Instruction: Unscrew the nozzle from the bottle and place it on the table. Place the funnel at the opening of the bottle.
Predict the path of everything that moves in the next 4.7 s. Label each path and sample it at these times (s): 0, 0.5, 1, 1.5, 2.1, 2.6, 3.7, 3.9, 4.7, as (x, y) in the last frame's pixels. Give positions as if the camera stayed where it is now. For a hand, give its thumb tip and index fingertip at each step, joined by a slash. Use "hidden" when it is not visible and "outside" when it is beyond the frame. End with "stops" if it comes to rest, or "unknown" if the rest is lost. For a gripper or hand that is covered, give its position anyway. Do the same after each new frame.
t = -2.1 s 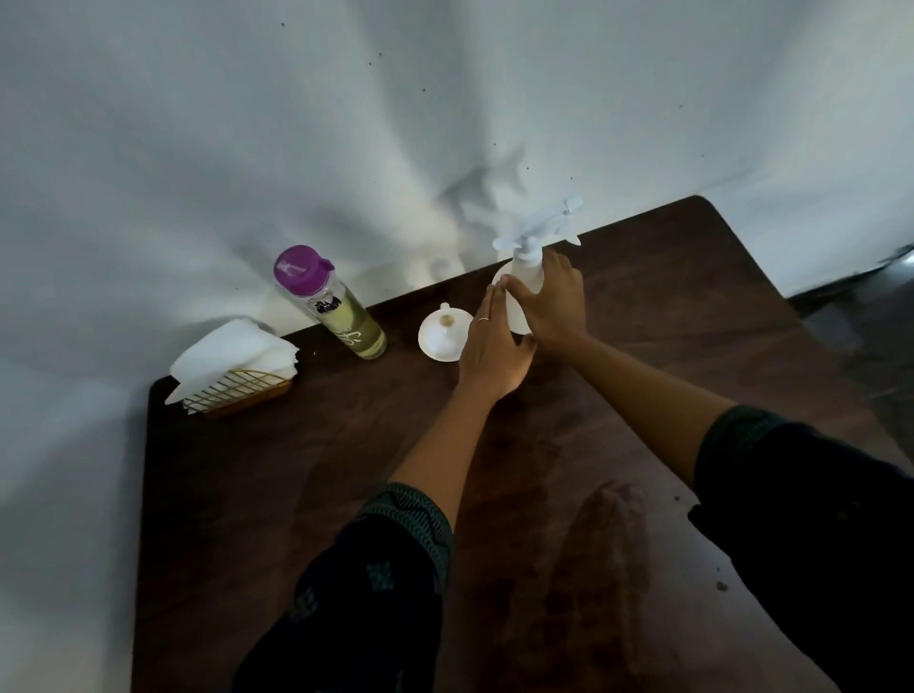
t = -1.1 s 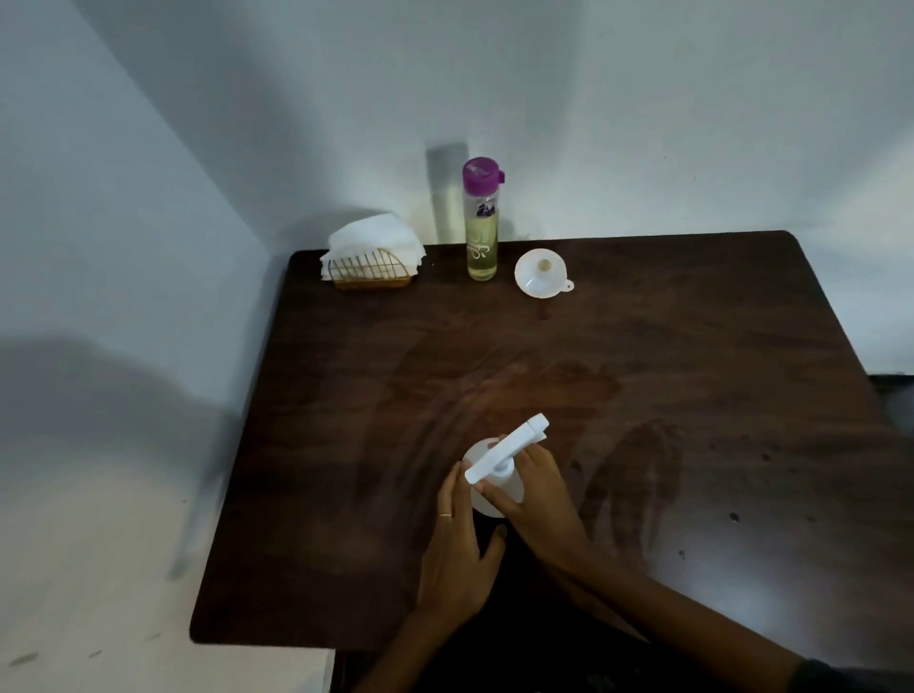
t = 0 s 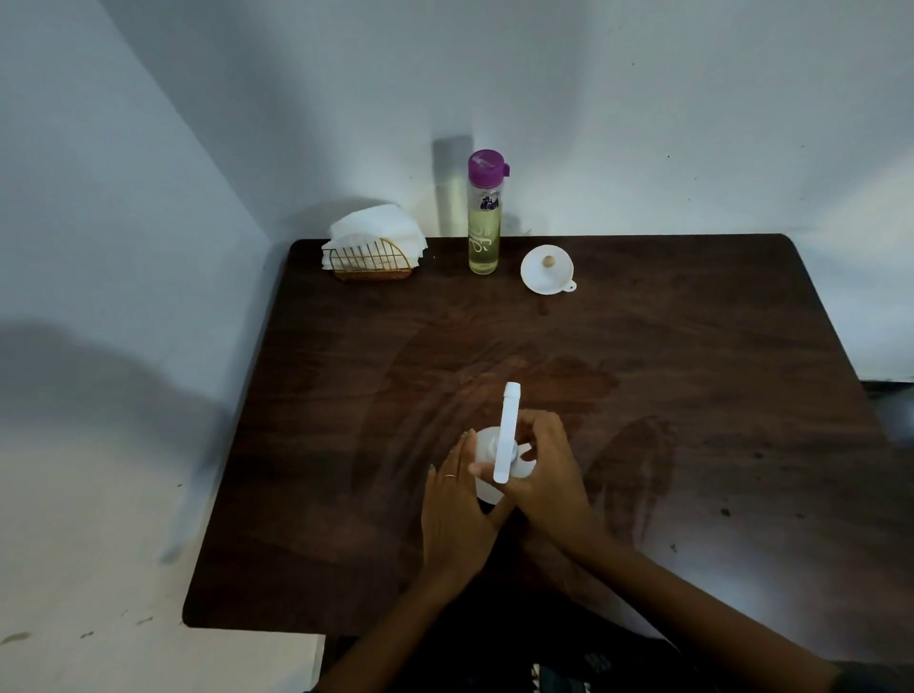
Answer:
white spray nozzle with tube: (508, 434) (502, 428) (501, 428) (503, 424) (511, 316) (567, 219) (568, 427) (564, 423) (558, 422)
left hand: (517, 481)/(475, 429) (517, 480)/(472, 429) (522, 484)/(471, 427) (516, 473)/(473, 424) (522, 486)/(472, 431) (524, 486)/(470, 426) (516, 488)/(468, 431) (513, 488)/(466, 431) (457, 478)/(439, 428)
right hand: (473, 464)/(506, 428) (481, 465)/(494, 421) (480, 469)/(495, 422) (471, 467)/(500, 438) (478, 368)/(505, 324) (529, 259)/(547, 220) (585, 443)/(564, 439) (572, 437)/(568, 431) (586, 433)/(591, 451)

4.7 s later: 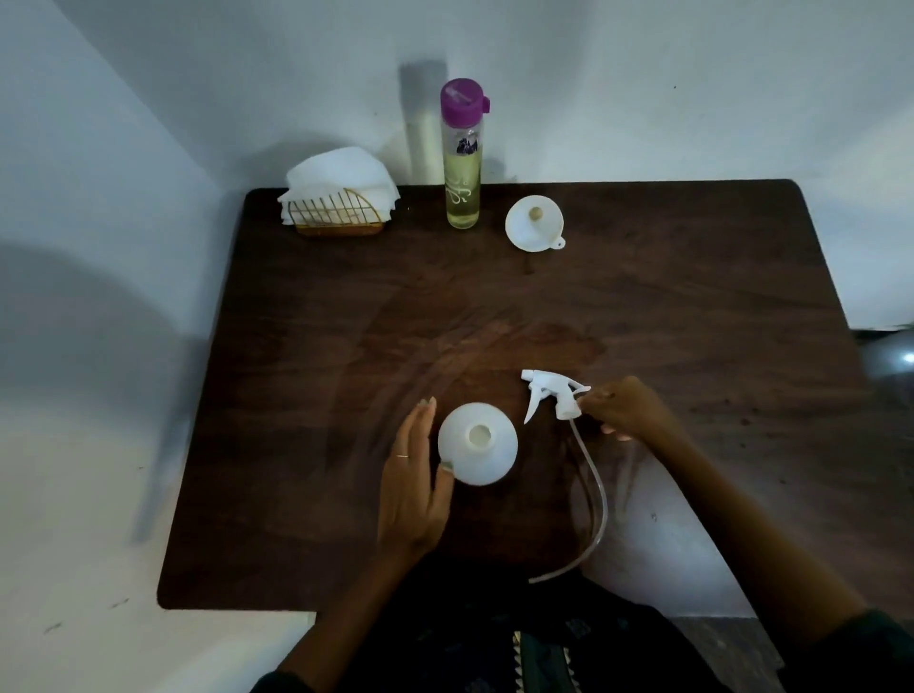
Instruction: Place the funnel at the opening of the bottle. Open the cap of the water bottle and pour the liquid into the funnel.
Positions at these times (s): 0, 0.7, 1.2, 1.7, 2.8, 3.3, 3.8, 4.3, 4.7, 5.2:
white plastic funnel: (534, 223) (538, 204) (537, 213) (509, 324) (488, 442) (483, 444) (493, 417) stops
clear water bottle: (463, 171) (463, 171) (463, 171) (463, 171) (463, 171) (463, 171) (463, 171) (463, 171) (472, 153) (479, 141)
purple bottle cap: (463, 101) (463, 101) (463, 101) (463, 101) (463, 101) (463, 101) (463, 101) (463, 101) (472, 94) (485, 60)
left hand: (449, 455)/(429, 402) (525, 247)/(502, 211) (514, 261)/(504, 211) (483, 362)/(466, 293) (477, 446)/(457, 413) (485, 454)/(458, 416) (429, 433)/(437, 406) (467, 263)/(452, 240) (487, 172)/(468, 167) (506, 183)/(469, 148)
right hand: (583, 401)/(588, 419) (549, 239)/(574, 196) (546, 236)/(554, 195) (538, 301)/(521, 278) (504, 392)/(495, 378) (493, 405)/(487, 386) (559, 350)/(525, 374) (518, 226)/(521, 215) (447, 159)/(481, 117) (449, 129)/(490, 97)

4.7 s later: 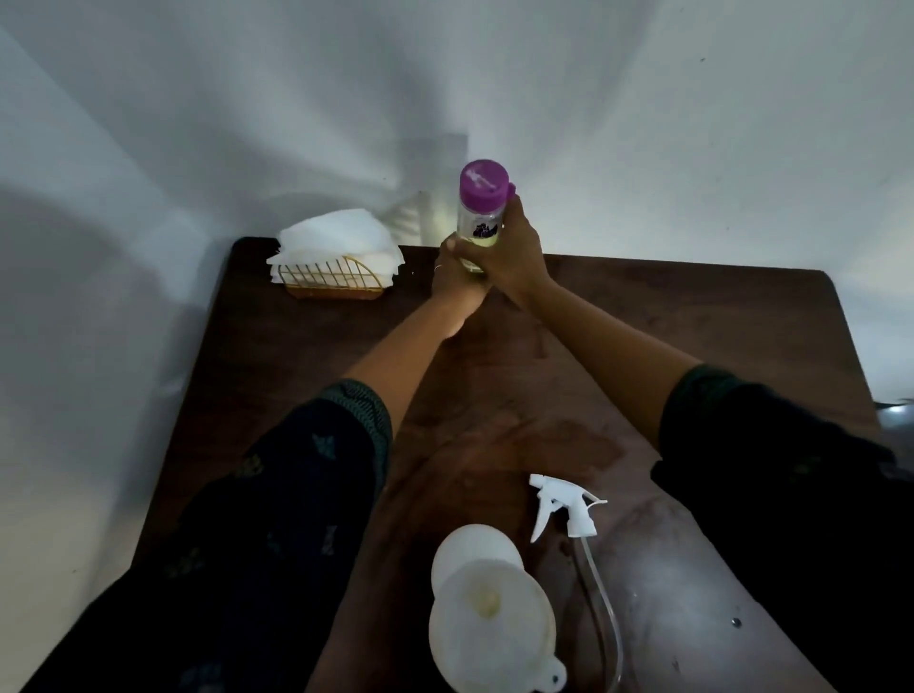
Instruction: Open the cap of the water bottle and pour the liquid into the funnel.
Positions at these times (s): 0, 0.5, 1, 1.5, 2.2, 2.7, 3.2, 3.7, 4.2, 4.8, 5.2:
clear water bottle: (478, 236) (489, 238) (557, 115) (576, 111) (573, 128) (576, 174) (569, 179) (566, 207) (579, 242) (554, 247) (545, 227)
purple bottle cap: (484, 186) (504, 169) outside hidden hidden hidden hidden hidden hidden hidden (688, 538)
left hand: (494, 259)/(473, 246) (517, 283)/(477, 238) (632, 150)/(529, 62) (758, 147)/(647, 44) (758, 191)/(627, 79) (739, 239)/(637, 102) (702, 233)/(617, 114) (721, 269)/(598, 128) (746, 310)/(601, 139) (676, 305)/(590, 225) (661, 300)/(582, 226)
right hand: (451, 246)/(491, 200) (455, 234)/(505, 196) outside unknown

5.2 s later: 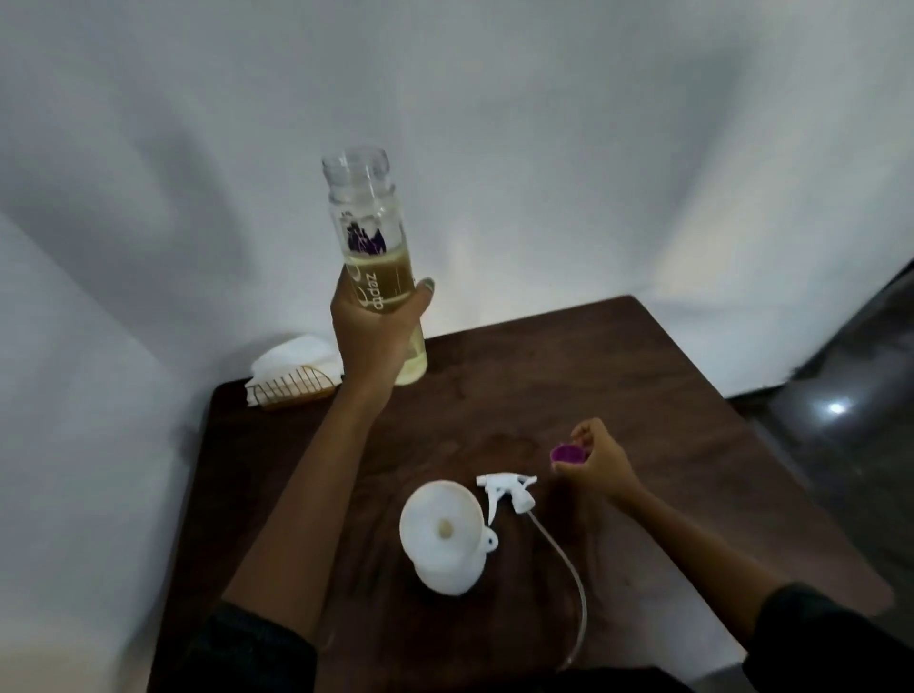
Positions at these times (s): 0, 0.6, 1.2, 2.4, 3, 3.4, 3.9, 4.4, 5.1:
white plastic funnel: (443, 526) (443, 526) (443, 526) (443, 526) (431, 526) (432, 532) (443, 549) (444, 558) (437, 564)
clear water bottle: (378, 272) (386, 283) (387, 265) (470, 380) (501, 459) (514, 455) (526, 451) (525, 453) (521, 458)
purple bottle cap: (568, 456) (580, 511) stops
left hand: (428, 284)/(392, 268) (434, 292)/(400, 280) (429, 275)/(406, 248) (413, 462)/(425, 452) (419, 477)/(443, 482) (419, 477)/(438, 484) (426, 477)/(446, 487) (425, 474)/(444, 492) (422, 479)/(439, 501)
right hand: (553, 473)/(574, 444) (539, 427)/(559, 413) (349, 282)/(369, 210) (449, 407)/(437, 371) (485, 495)/(475, 460) (498, 492)/(481, 455) (507, 487)/(487, 450) (499, 487)/(484, 448) (493, 495)/(480, 453)

